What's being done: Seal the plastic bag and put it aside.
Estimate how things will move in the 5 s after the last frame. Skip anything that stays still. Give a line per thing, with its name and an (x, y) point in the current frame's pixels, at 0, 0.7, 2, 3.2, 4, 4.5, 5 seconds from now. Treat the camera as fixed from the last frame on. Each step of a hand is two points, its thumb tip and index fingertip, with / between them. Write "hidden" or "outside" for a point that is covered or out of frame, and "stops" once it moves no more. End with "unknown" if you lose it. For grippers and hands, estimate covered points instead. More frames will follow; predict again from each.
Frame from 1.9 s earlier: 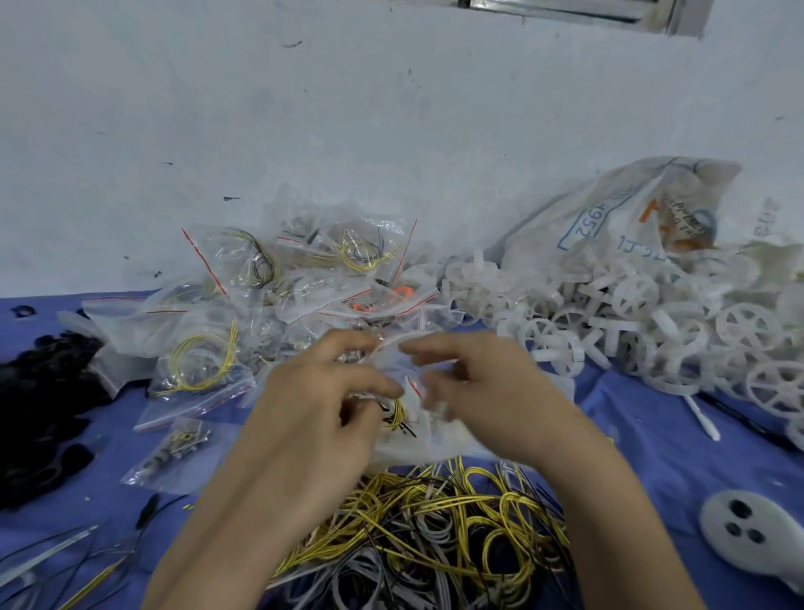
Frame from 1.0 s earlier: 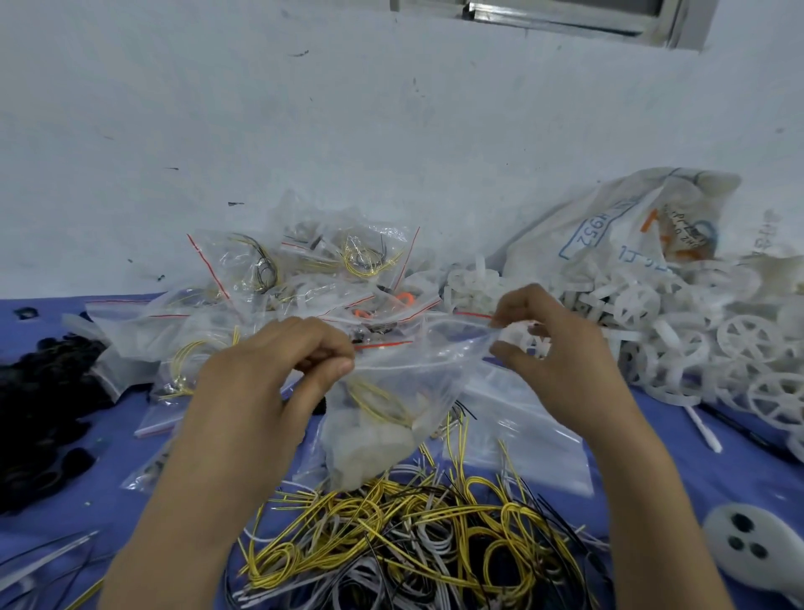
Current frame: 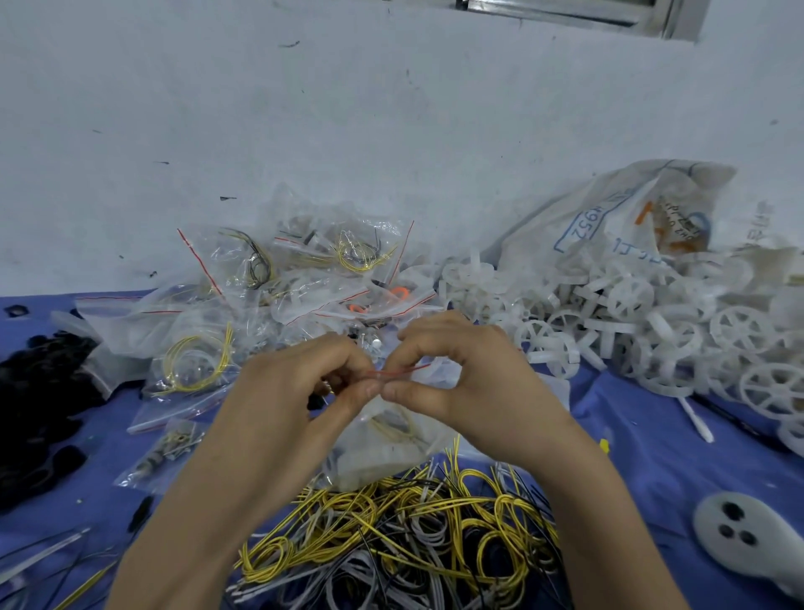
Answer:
left hand: (389, 392)/(384, 399) (387, 387)/(376, 406) (390, 388)/(391, 396) (365, 383)/(364, 396) (393, 403)/(388, 411) (383, 402)/(375, 411) (385, 405)/(370, 415)
right hand: (375, 391)/(381, 387) (384, 396)/(388, 392) (381, 403)/(393, 397) (393, 390)/(397, 390) (386, 404)/(395, 402) (397, 389)/(402, 389) (372, 394)/(381, 394)

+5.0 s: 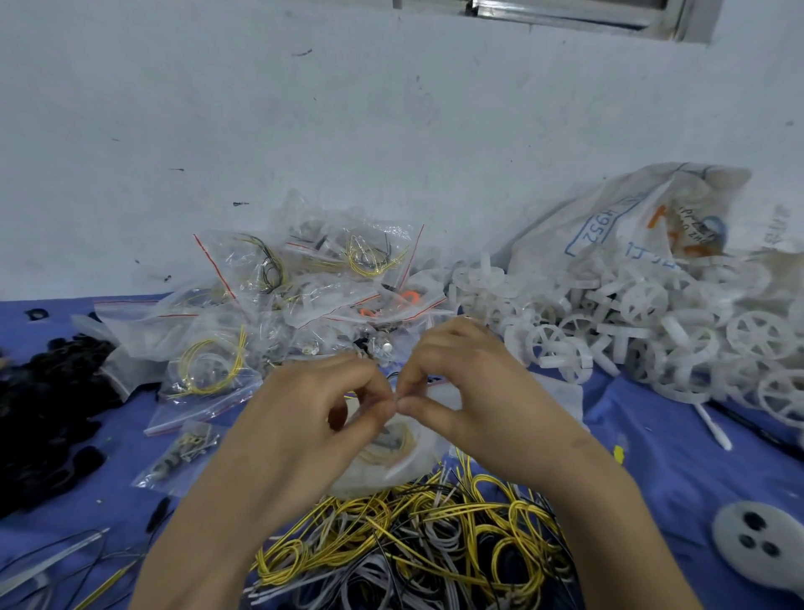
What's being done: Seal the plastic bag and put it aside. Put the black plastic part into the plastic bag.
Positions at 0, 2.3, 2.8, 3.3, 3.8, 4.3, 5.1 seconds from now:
clear zip bag with parts and yellow cable: (389, 450) (344, 262) stops
clear zip bag with red strip: hidden outside outside outside hidden (244, 426) hidden
left hand: (401, 410)/(386, 420) (203, 552)/(213, 552) unknown

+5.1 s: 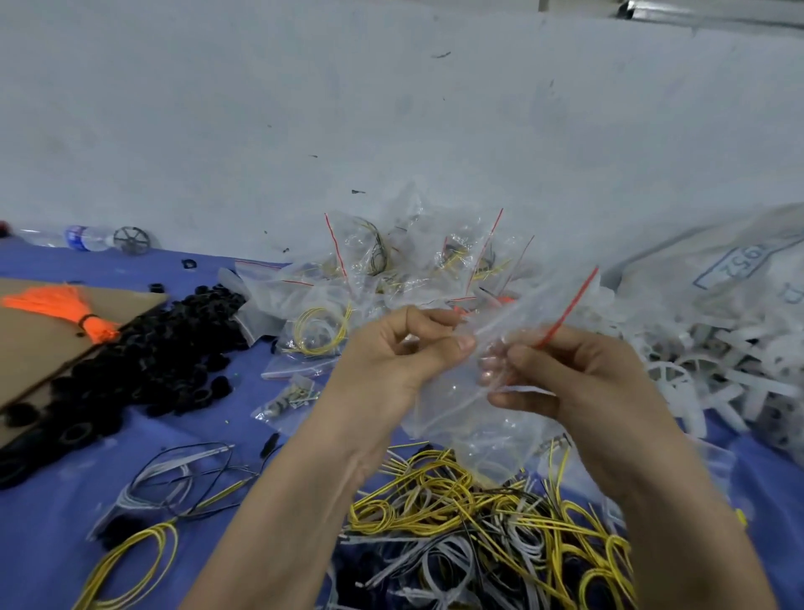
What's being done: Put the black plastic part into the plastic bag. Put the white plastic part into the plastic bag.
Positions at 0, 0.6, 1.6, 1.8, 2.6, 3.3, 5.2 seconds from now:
clear zip bag with red strip: (496, 377) (534, 418) (503, 410) (474, 393) (480, 369) (493, 276) (599, 367)
black plastic part: hidden (260, 342) (445, 364) (427, 376) hidden hidden hidden
small clear bag of metal parts: (289, 402) (289, 402) (289, 402) (289, 402) (323, 411) (551, 412) hidden
left hand: (479, 354)/(457, 357) (277, 333)/(282, 321) (473, 359)/(482, 371) (479, 390)/(472, 372) (314, 423)/(298, 401) (523, 425)/(529, 416) (497, 438)/(531, 329)
right hand: (504, 356)/(492, 351) (564, 307)/(565, 355) (463, 366)/(477, 429) (483, 356)/(487, 412) (542, 338)/(532, 387) (513, 326)/(484, 323) (500, 413)/(473, 404)

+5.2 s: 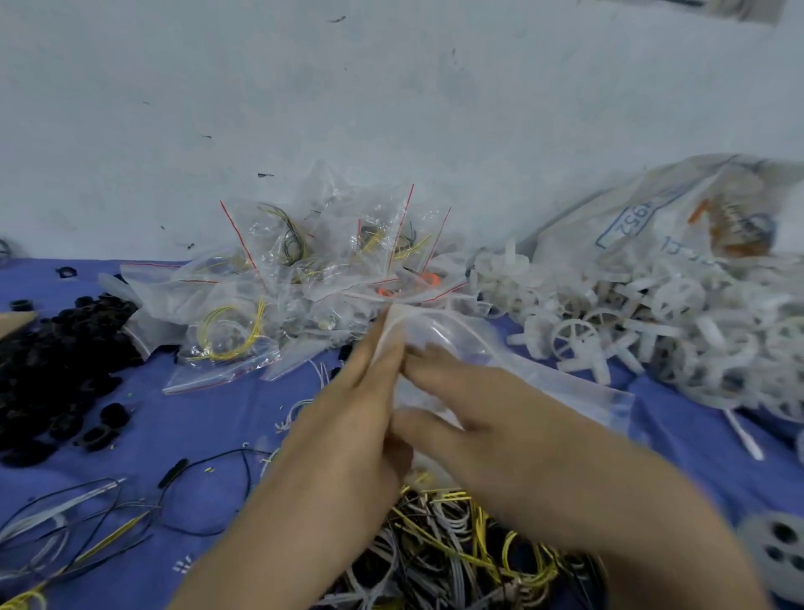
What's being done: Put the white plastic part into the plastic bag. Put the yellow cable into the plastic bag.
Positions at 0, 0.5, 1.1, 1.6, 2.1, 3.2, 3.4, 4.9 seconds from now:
clear zip bag with red strip: (440, 352) (390, 366) (398, 382) (394, 373) (375, 372) (370, 376) (368, 380) (324, 372)
white plastic wheel: (578, 345) (577, 342) (496, 254) (391, 386) (367, 394) (365, 395) hidden hidden
white plastic wheel: hidden hidden (551, 342) (560, 351) (564, 354) (441, 232) (367, 360) (315, 392)
left hand: (405, 425)/(416, 309) (366, 385)/(356, 282) (354, 378)/(363, 288) (360, 383)/(370, 281) (335, 367)/(340, 278) (328, 362)/(335, 282) (327, 374)/(356, 282) (285, 344)/(297, 262)
right hand: (393, 403)/(371, 396) (586, 369)/(589, 341) (530, 250)/(537, 213) (437, 331)/(423, 320) (544, 376)/(547, 380) (492, 261)/(493, 227) (408, 339)/(398, 334) (526, 302)/(510, 297)

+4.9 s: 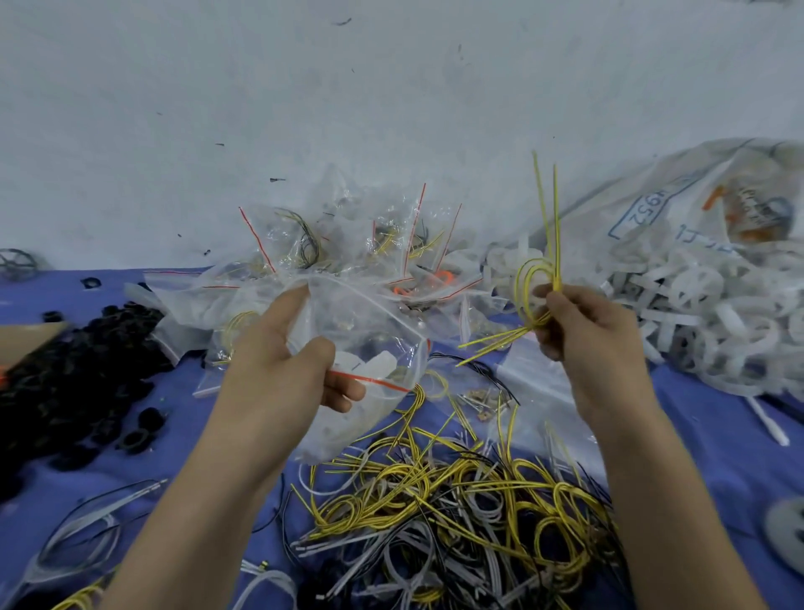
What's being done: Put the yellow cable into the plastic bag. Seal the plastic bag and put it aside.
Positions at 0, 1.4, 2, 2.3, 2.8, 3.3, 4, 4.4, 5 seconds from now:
clear zip bag with red strip: (358, 371) (390, 348) (348, 365) (348, 369) (350, 417) (334, 394) (345, 417) (339, 430) (337, 419)
white plastic wheel: (358, 390) hidden (321, 408) (324, 414) (338, 448) (313, 444) (328, 460) (323, 454) (305, 460)
coiled yellow cable: (536, 296) hidden (345, 367) hidden hidden hidden hidden hidden hidden
black cable: (484, 371) (484, 371) (472, 355) (472, 271) hidden hidden hidden hidden hidden
coiled white cable: hidden hidden hidden hidden hidden hidden (531, 319) (379, 342) hidden
left hand: (320, 345)/(328, 265) (373, 376)/(413, 299) (318, 343)/(323, 262) (311, 340)/(317, 264) (345, 358)/(363, 283) (308, 349)/(319, 274) (341, 381)/(345, 382) (346, 369)/(351, 382) (332, 338)/(340, 345)
right hand: (549, 296)/(533, 292) (352, 387)/(361, 407) (478, 364)/(482, 376) (468, 262)/(444, 259) (344, 364)/(353, 395) (457, 509)/(479, 508) (535, 291)/(503, 293) (372, 363)/(348, 360) (359, 346)/(362, 390)

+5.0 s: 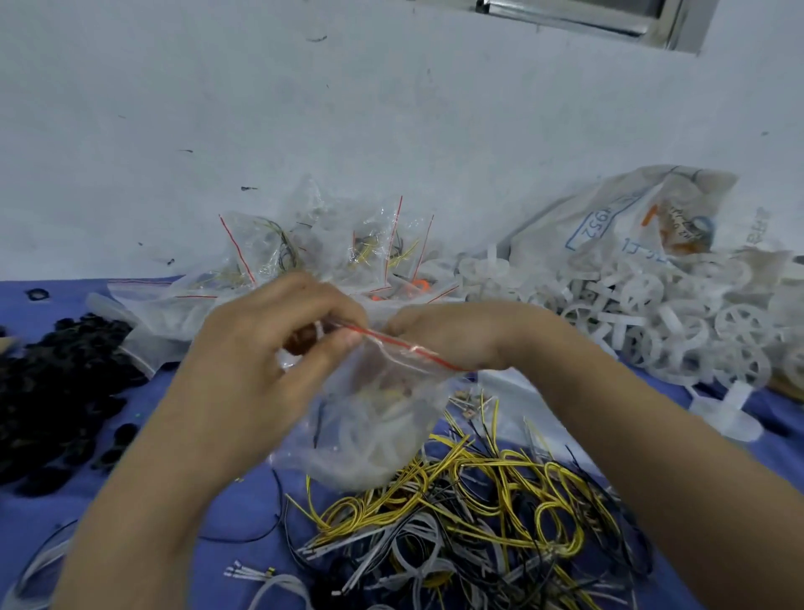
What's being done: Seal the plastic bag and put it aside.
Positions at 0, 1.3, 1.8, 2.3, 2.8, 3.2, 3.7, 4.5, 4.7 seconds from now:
clear zip bag with red strip: (371, 409) (380, 416) (401, 427) (402, 427) (400, 428) (391, 430) (394, 431) (391, 423) (388, 420)
white plastic wheel: (371, 438) (398, 440) (412, 452) (410, 454) (407, 449) (398, 452) (398, 456) (389, 448) (384, 446)
coiled yellow cable: hidden (394, 408) (418, 415) (410, 414) (408, 413) (405, 413) (401, 412) (385, 412) (380, 412)
black cable: hidden (421, 393) (442, 410) (442, 409) (441, 412) (432, 411) (431, 409) (415, 403) (405, 402)
left hand: (364, 335)/(369, 342) (382, 349)/(397, 267) (441, 358)/(423, 369) (421, 357)/(417, 362) (413, 362)/(409, 365) (412, 373)/(407, 379) (408, 381)/(402, 392) (393, 367)/(368, 380) (378, 360)/(356, 373)
right hand: (370, 347)/(375, 387) (433, 371)/(429, 331) (410, 372)/(416, 366) (409, 368)/(422, 369) (400, 369)/(408, 369) (406, 375)/(418, 374) (412, 386)/(427, 385) (434, 380)/(468, 376) (444, 374)/(468, 378)

